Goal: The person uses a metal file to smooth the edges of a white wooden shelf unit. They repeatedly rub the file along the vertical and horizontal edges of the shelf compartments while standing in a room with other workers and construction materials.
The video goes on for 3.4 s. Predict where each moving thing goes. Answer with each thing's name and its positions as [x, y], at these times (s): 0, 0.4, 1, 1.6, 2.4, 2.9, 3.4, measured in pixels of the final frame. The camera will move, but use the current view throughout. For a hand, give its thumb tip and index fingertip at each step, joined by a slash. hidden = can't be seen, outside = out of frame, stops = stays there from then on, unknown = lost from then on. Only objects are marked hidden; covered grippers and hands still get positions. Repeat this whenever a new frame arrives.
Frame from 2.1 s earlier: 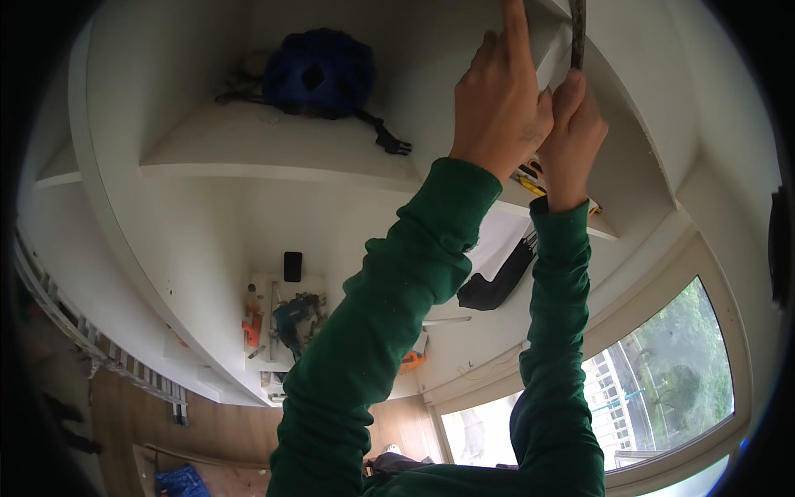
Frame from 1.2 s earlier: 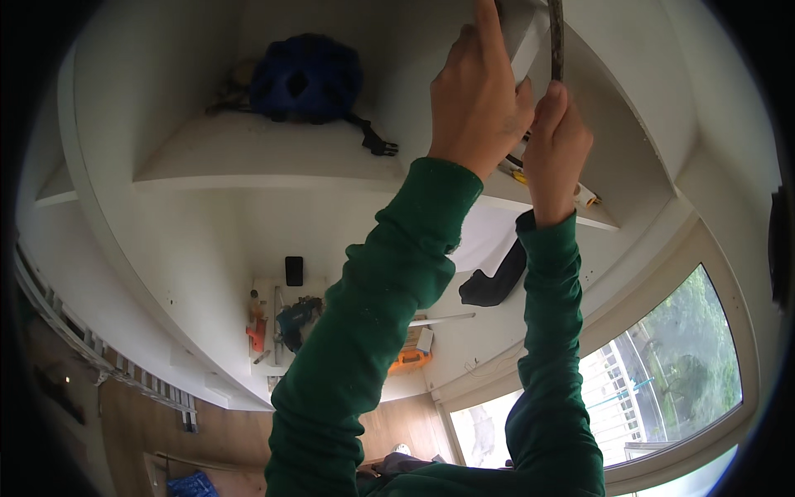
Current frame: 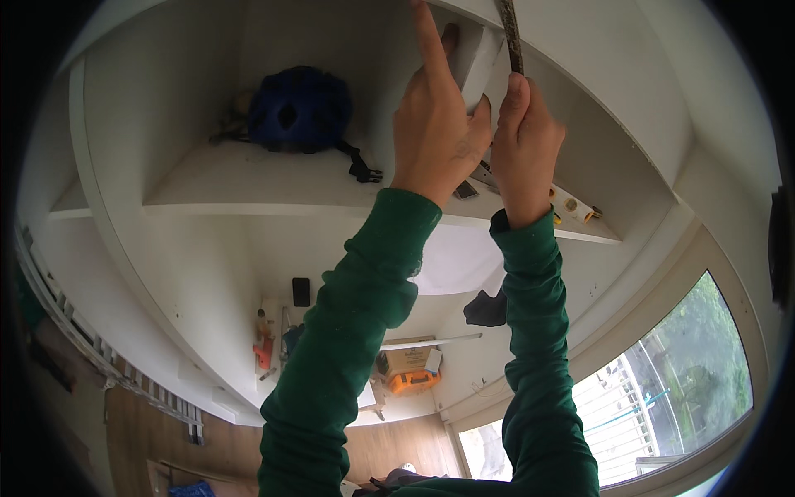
metal file with black and yellow handle: [514, 52] [500, 72] [497, 70] [596, 136] [482, 80] [486, 67] [483, 54]
left hand: [475, 96]/[403, 5] [470, 98]/[395, 11] [472, 95]/[393, 6] [475, 95]/[459, 23] [468, 82]/[412, 12] [482, 82]/[410, 3] [483, 83]/[411, 3]
right hand: [507, 93]/[506, 118] [500, 91]/[502, 113] [499, 88]/[500, 110] [559, 189]/[544, 184] [489, 114]/[500, 122] [478, 82]/[489, 98] [476, 86]/[486, 101]

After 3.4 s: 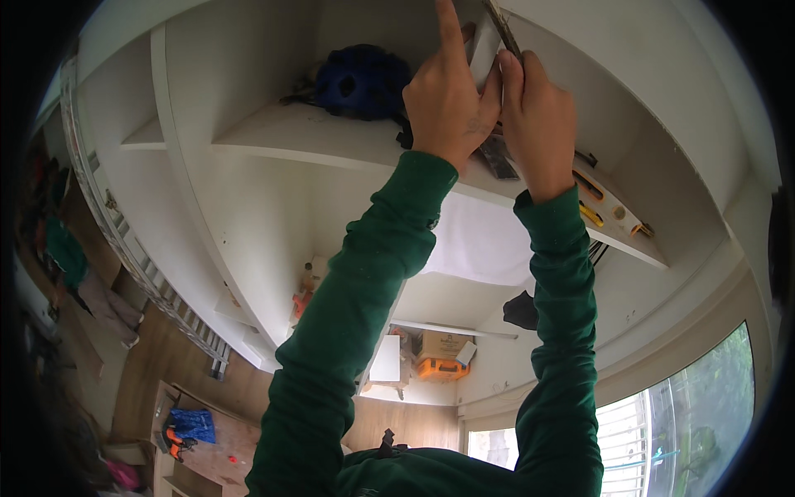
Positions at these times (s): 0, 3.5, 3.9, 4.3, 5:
metal file with black and yellow handle: [507, 37] [520, 157] [521, 159] hidden hidden
right hand: [498, 65]/[514, 81] [531, 169]/[542, 162] [531, 170]/[537, 166] [540, 154]/[547, 152] [531, 141]/[533, 140]

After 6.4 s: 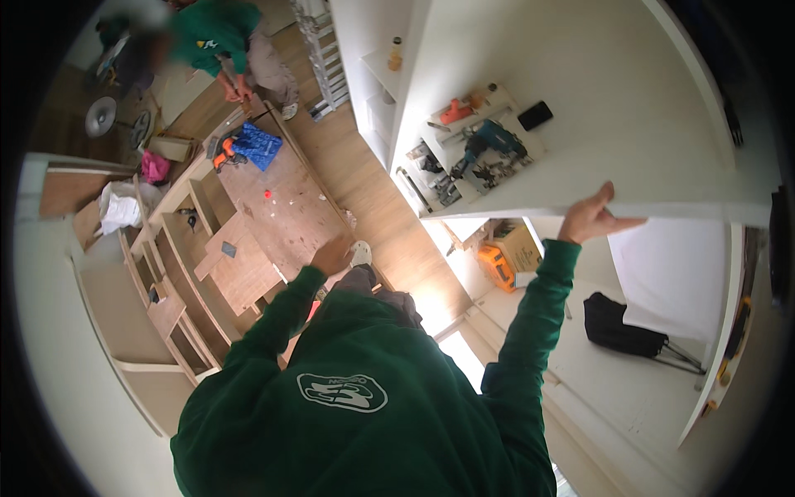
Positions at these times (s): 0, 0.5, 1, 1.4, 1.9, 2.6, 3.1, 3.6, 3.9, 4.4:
rectangular hand plane: hidden hidden hidden hidden hidden [477, 496] [319, 152] [307, 105] [290, 86] [205, 57]
left hand: [352, 253]/[352, 242] [340, 286]/[336, 280] [651, 191]/[652, 158] [643, 187]/[635, 161] [652, 192]/[650, 161] [620, 233]/[632, 184] [297, 228]/[290, 219] [320, 258]/[306, 254] [361, 300]/[353, 302] [374, 274]/[368, 277]

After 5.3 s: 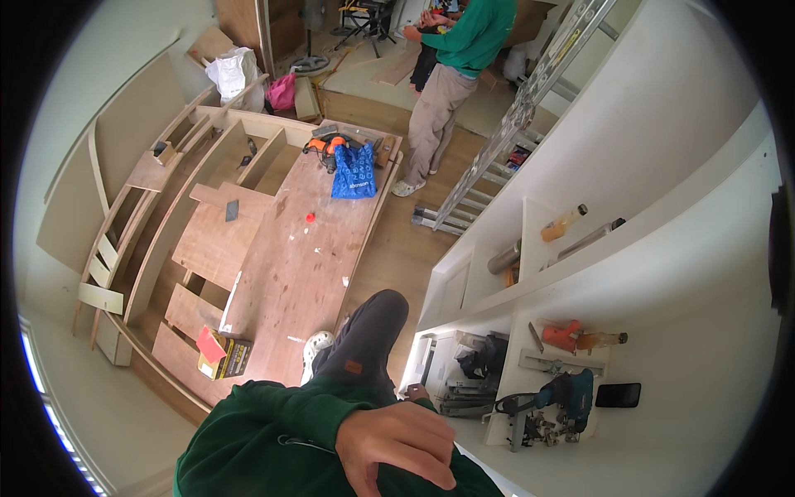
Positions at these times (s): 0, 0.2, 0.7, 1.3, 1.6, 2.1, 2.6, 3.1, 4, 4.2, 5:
left hand: outside outside outside/[414, 478] outside/[442, 467] [376, 372]/[376, 331] [481, 274]/[499, 255] [688, 222]/[664, 124] [727, 212]/[708, 151] [728, 196]/[708, 154] [727, 201]/[707, 158] [672, 211]/[651, 158]
right hand: [405, 388]/[404, 387] [399, 382]/[399, 381] [394, 385]/[395, 385] [395, 399]/[396, 398] [401, 400]/[402, 395] outside outside unknown

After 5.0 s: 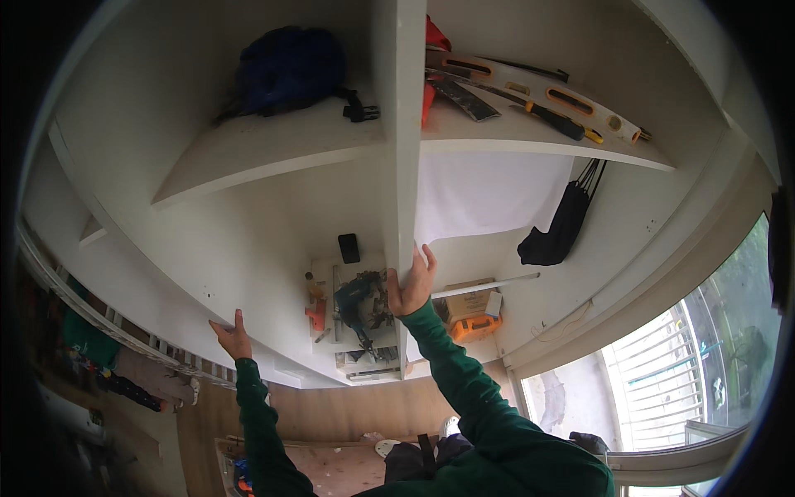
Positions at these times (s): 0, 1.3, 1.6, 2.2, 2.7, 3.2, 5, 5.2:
metal file with black and yellow handle: [524, 104] [493, 94] [491, 93] [491, 91] [494, 89] [531, 81] outside outside
left hand: [237, 311]/[207, 315] [427, 42]/outside outside outside outside outside outside outside
right hand: [395, 275]/[411, 242] [500, 104]/[503, 96] [502, 100]/[507, 90] [506, 97]/[506, 93] [506, 97]/[507, 93] [545, 102]/[552, 96] outside/[470, 4] outside

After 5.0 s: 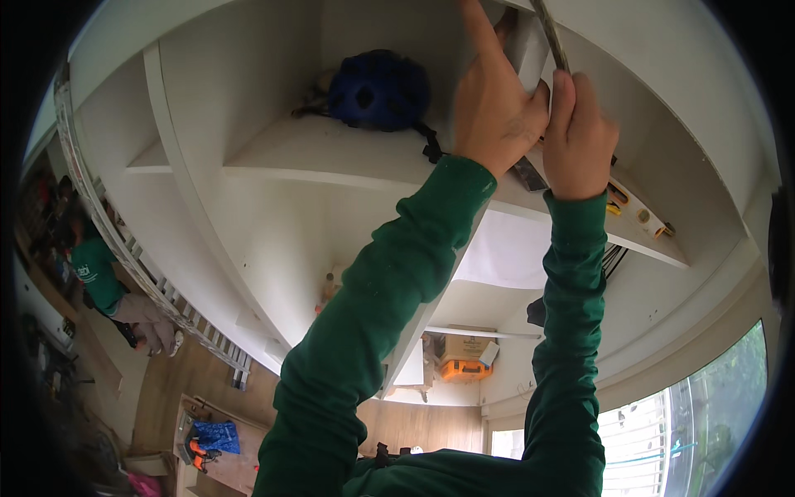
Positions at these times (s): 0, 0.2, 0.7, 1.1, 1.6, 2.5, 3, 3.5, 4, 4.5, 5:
metal file with black and yellow handle: [556, 50] [563, 39] [570, 47] [572, 84] [574, 84] [598, 99] [574, 139] [556, 167] hidden hidden hidden
left hand: [539, 77]/[453, 1] [541, 75]/outside [537, 74]/outside [536, 75]/outside [540, 74]/outside [554, 105]/[492, 21] [546, 91]/[485, 14] [547, 89]/[498, 20] [574, 49]/[578, 26] [552, 37]/[543, 36] [564, 24]/[559, 16]
right hand: [550, 78]/[559, 99] [562, 75]/[566, 93] [564, 84]/[571, 104] [571, 102]/[571, 124] [575, 110]/[571, 130] [587, 129]/[593, 121] [591, 209]/[604, 198] [552, 159]/[557, 159] [541, 145]/[550, 144] stops

